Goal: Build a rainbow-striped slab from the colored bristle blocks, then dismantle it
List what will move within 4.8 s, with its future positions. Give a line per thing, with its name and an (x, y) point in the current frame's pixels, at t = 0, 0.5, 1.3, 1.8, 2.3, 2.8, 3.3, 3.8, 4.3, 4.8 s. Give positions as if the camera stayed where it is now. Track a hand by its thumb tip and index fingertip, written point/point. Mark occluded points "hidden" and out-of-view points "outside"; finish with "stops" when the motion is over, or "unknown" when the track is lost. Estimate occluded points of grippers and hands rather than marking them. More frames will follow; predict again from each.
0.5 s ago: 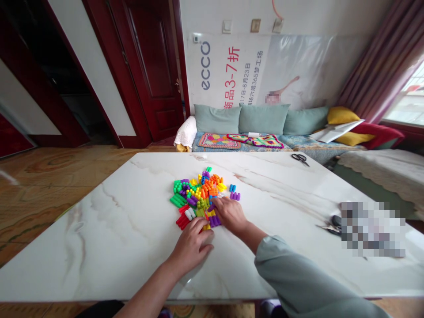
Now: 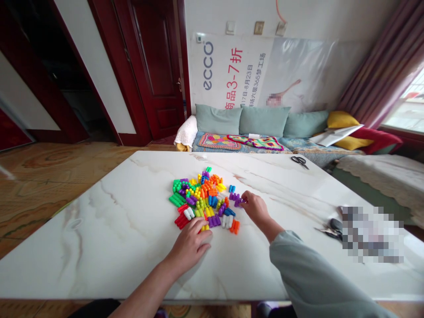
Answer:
purple bristle block: (222, 209) (222, 209) (222, 209) (222, 208) (237, 207) (233, 197) (235, 203) (235, 198) (234, 198) hidden
right hand: (243, 203)/(242, 200) (239, 201)/(238, 192) (235, 201)/(233, 191) (226, 204)/(222, 205) (242, 209)/(238, 210) (235, 199)/(234, 199) (242, 202)/(239, 202) (240, 200)/(237, 199) (239, 197)/(236, 193) (229, 211)/(231, 202)

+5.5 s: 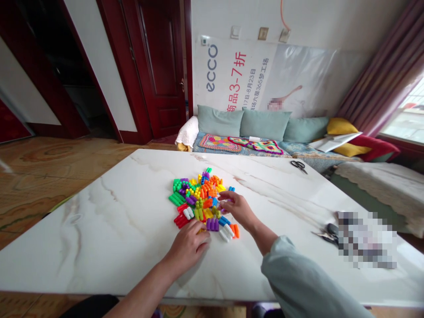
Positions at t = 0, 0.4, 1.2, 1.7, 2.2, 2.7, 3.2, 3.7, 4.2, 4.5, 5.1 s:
purple bristle block: (225, 210) (223, 208) (239, 207) (234, 202) (234, 202) (234, 202) (234, 202) (234, 202) (234, 202) hidden hidden
purple bristle block: (213, 225) (213, 225) (213, 225) (213, 225) (213, 225) (213, 225) (204, 222) (201, 216) (209, 212) (241, 208) (235, 204)
left hand: (206, 242)/(211, 239) (204, 242)/(209, 242) (205, 243)/(210, 242) (205, 242)/(210, 242) (204, 242)/(210, 241) (191, 229)/(199, 232) (200, 228)/(208, 215) (196, 218)/(202, 211) (204, 218)/(205, 216) (201, 216)/(202, 215) (208, 231)/(211, 230)
right hand: (222, 202)/(219, 196) (224, 213)/(221, 207) (244, 204)/(238, 201) (240, 211)/(236, 210) (235, 220)/(234, 210) (219, 239)/(221, 220) (216, 241)/(217, 226) (214, 229)/(218, 214) (208, 213)/(210, 212) (240, 210)/(239, 207) (240, 215)/(240, 215)

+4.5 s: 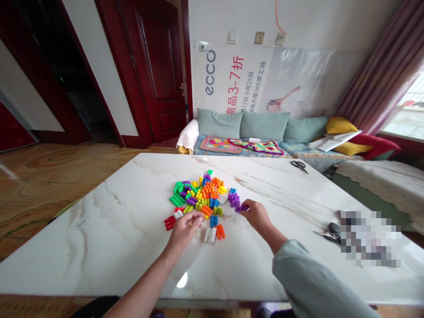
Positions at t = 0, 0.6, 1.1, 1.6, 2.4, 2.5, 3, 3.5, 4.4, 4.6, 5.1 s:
purple bristle block: (192, 201) (192, 201) (192, 201) (192, 200) (209, 213) (210, 214) (230, 205) (236, 208) (234, 206) (234, 206) hidden
left hand: (203, 217)/(203, 216) (210, 232)/(213, 231) (212, 235)/(216, 235) (193, 212)/(198, 200) (208, 217)/(207, 211) (209, 219)/(208, 213) (208, 222)/(211, 217) (202, 219)/(205, 218) (203, 224)/(209, 223) (196, 218)/(203, 215) (209, 177)/(209, 168)
right hand: (241, 210)/(240, 208) (241, 215)/(241, 216) (237, 217)/(236, 212) (235, 220)/(233, 217) (214, 220)/(213, 211) (212, 220)/(213, 212) (229, 211)/(227, 202) (242, 210)/(239, 206) (236, 224)/(231, 217) (234, 233)/(229, 224) (238, 242)/(233, 230)

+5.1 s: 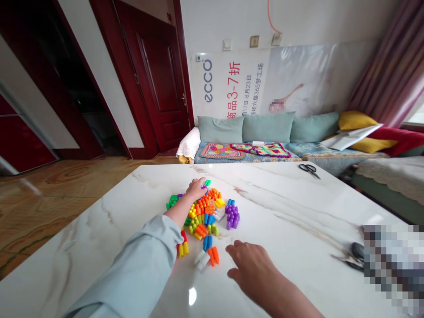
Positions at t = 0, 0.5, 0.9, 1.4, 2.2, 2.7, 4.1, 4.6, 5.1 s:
purple bristle block: (204, 186) (214, 196) (208, 264) (233, 234) (229, 226) (229, 226) hidden hidden hidden
purple bristle block: hidden hidden hidden hidden hidden hidden (170, 212) (177, 209) (181, 208)
left hand: (205, 189)/(205, 179) (209, 197)/(215, 194) (206, 261)/(211, 255) (213, 291)/(218, 292) (213, 287)/(219, 280) (212, 286)/(219, 280) (196, 260)/(201, 262) (174, 212)/(183, 198) (179, 214)/(187, 206)
right hand: (232, 273)/(227, 256) (233, 250)/(231, 233) (214, 264)/(212, 260) (242, 236)/(238, 233) (235, 243)/(233, 241) (231, 243)/(227, 240) (227, 262)/(225, 250) (220, 287)/(219, 267) (217, 297)/(214, 271)

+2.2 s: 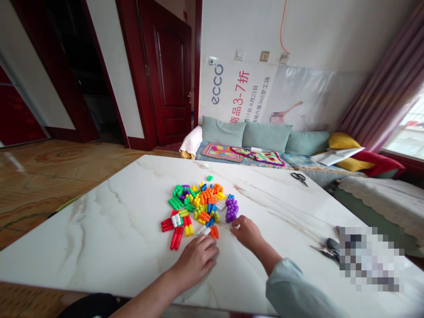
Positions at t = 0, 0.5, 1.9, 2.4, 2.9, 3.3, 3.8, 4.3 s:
purple bristle block: hidden hidden (182, 197) (185, 197) (188, 197) (183, 196) (210, 220) (220, 229)
left hand: (215, 261)/(220, 257) (214, 261)/(220, 256) (203, 238)/(207, 240) (180, 200)/(189, 189) (184, 203)/(192, 196) (185, 196)/(185, 192) (211, 220)/(212, 220) (214, 231)/(213, 230)
right hand: (234, 230)/(232, 229) (230, 230)/(227, 227) (227, 244)/(225, 235) (222, 260)/(221, 247) (220, 267)/(217, 249) (219, 256)/(218, 244) (214, 224)/(212, 221) (223, 234)/(221, 230)

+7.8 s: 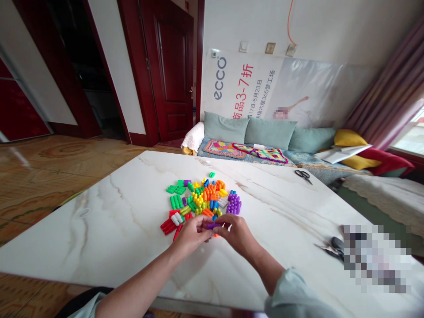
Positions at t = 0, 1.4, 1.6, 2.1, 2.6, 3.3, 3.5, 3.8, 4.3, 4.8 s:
purple bristle block: (211, 225) (240, 213) (239, 214) (239, 214) (239, 214) (239, 214) (239, 214) (239, 214) (239, 214) hidden
purple bristle block: (187, 183) (187, 183) (187, 183) (187, 183) (190, 183) (207, 202) (212, 217) (215, 225) (216, 224) (244, 218)
green bristle block: (180, 183) (180, 183) (180, 183) (180, 183) (186, 192) (198, 211) (206, 230) (207, 236) (207, 234) (196, 223)
left hand: (215, 231)/(214, 224) (209, 223)/(211, 220) (205, 218)/(207, 216) (181, 187)/(186, 177) (189, 188)/(193, 182) (198, 198)/(202, 201) (210, 216)/(210, 216) (216, 229)/(214, 218) (214, 226)/(214, 214) (199, 212)/(198, 208)
right hand: (217, 226)/(215, 223) (246, 217)/(243, 213) (246, 215)/(244, 213) (216, 248)/(212, 244) (212, 255)/(213, 251) (214, 218)/(216, 210) (212, 219)/(212, 221) (223, 214)/(225, 220) (210, 227)/(212, 232) (244, 221)/(244, 218)

